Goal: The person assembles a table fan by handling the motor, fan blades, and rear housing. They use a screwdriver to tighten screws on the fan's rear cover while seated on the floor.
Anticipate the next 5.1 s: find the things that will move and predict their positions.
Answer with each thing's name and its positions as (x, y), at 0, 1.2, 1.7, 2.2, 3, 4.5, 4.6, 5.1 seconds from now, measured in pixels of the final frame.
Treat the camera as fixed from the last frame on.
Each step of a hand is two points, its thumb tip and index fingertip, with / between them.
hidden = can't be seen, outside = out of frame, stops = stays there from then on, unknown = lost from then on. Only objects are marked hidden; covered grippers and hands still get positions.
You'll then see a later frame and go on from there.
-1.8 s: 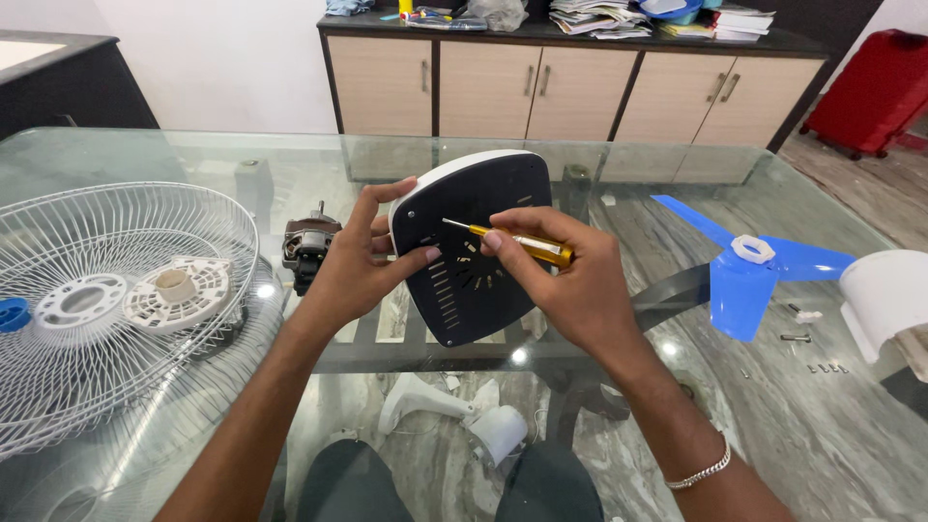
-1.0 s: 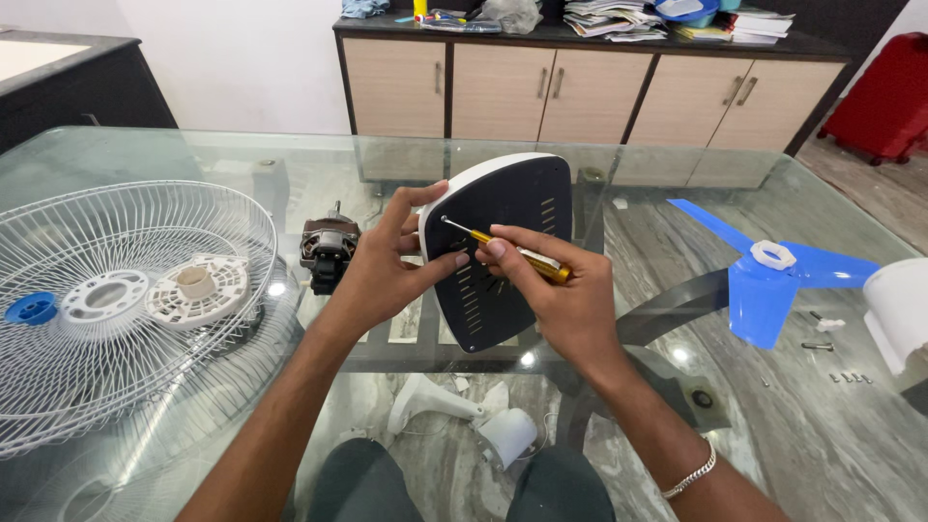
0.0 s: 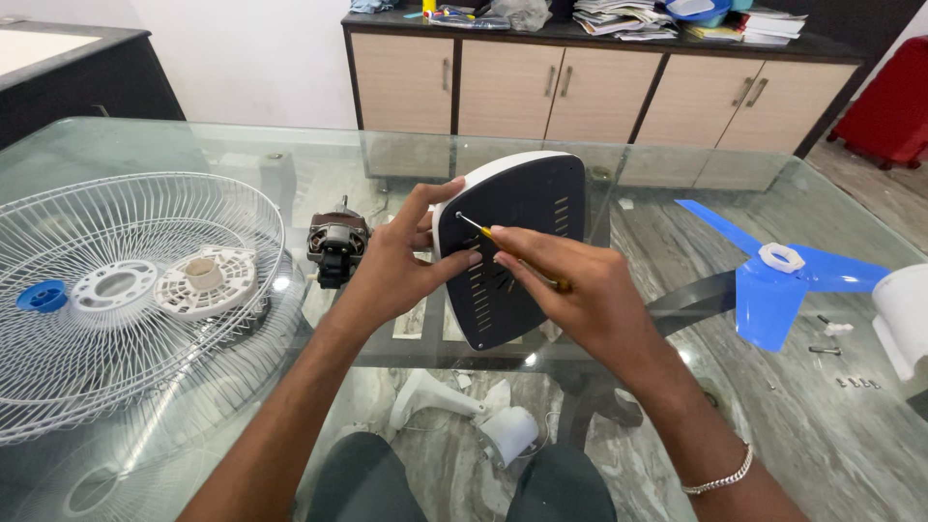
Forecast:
right hand: (503, 267)/(493, 229) (518, 239)/(508, 223) (499, 266)/(492, 231) (529, 233)/(522, 217) (504, 260)/(497, 228) (518, 241)/(510, 220) (518, 242)/(510, 220) (501, 269)/(491, 233)

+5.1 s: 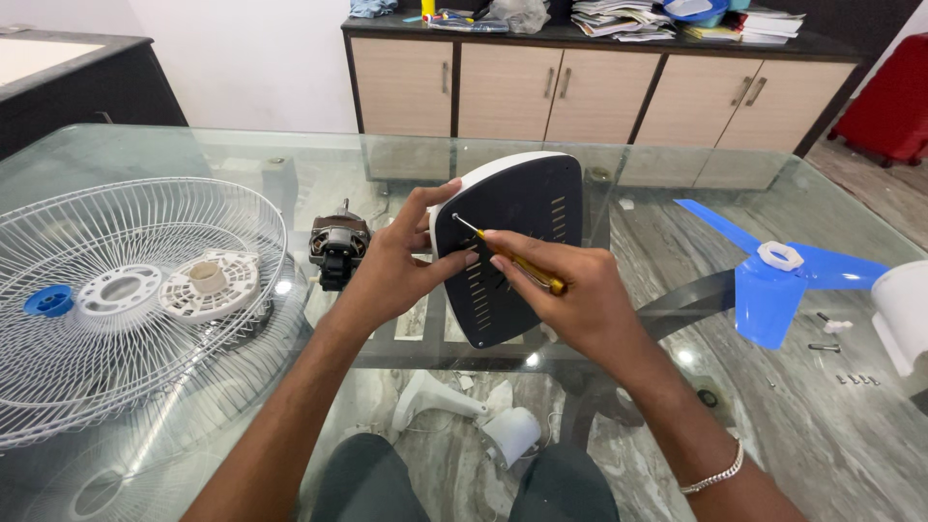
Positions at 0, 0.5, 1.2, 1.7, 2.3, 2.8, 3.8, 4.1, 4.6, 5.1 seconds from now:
right hand: (499, 270)/(489, 234) (511, 253)/(508, 227) (497, 265)/(490, 234) (515, 251)/(510, 227) (513, 251)/(504, 228) (502, 266)/(488, 230) (505, 257)/(501, 224) (505, 256)/(502, 226) (498, 263)/(491, 227) (510, 279)/(490, 244)

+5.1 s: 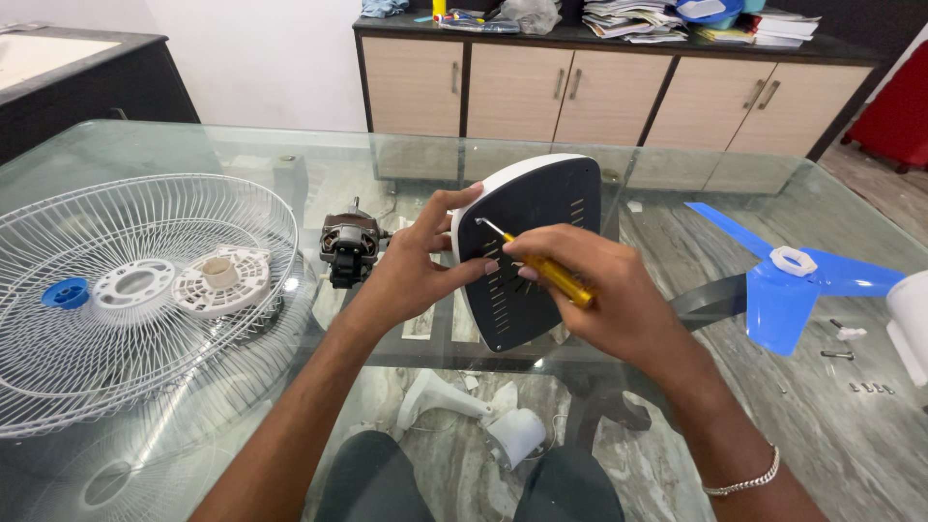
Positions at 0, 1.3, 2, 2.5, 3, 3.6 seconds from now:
right hand: (528, 282)/(510, 247) (542, 242)/(541, 234) (531, 271)/(526, 253) (528, 253)/(539, 236) (525, 255)/(529, 238) (529, 263)/(521, 247)

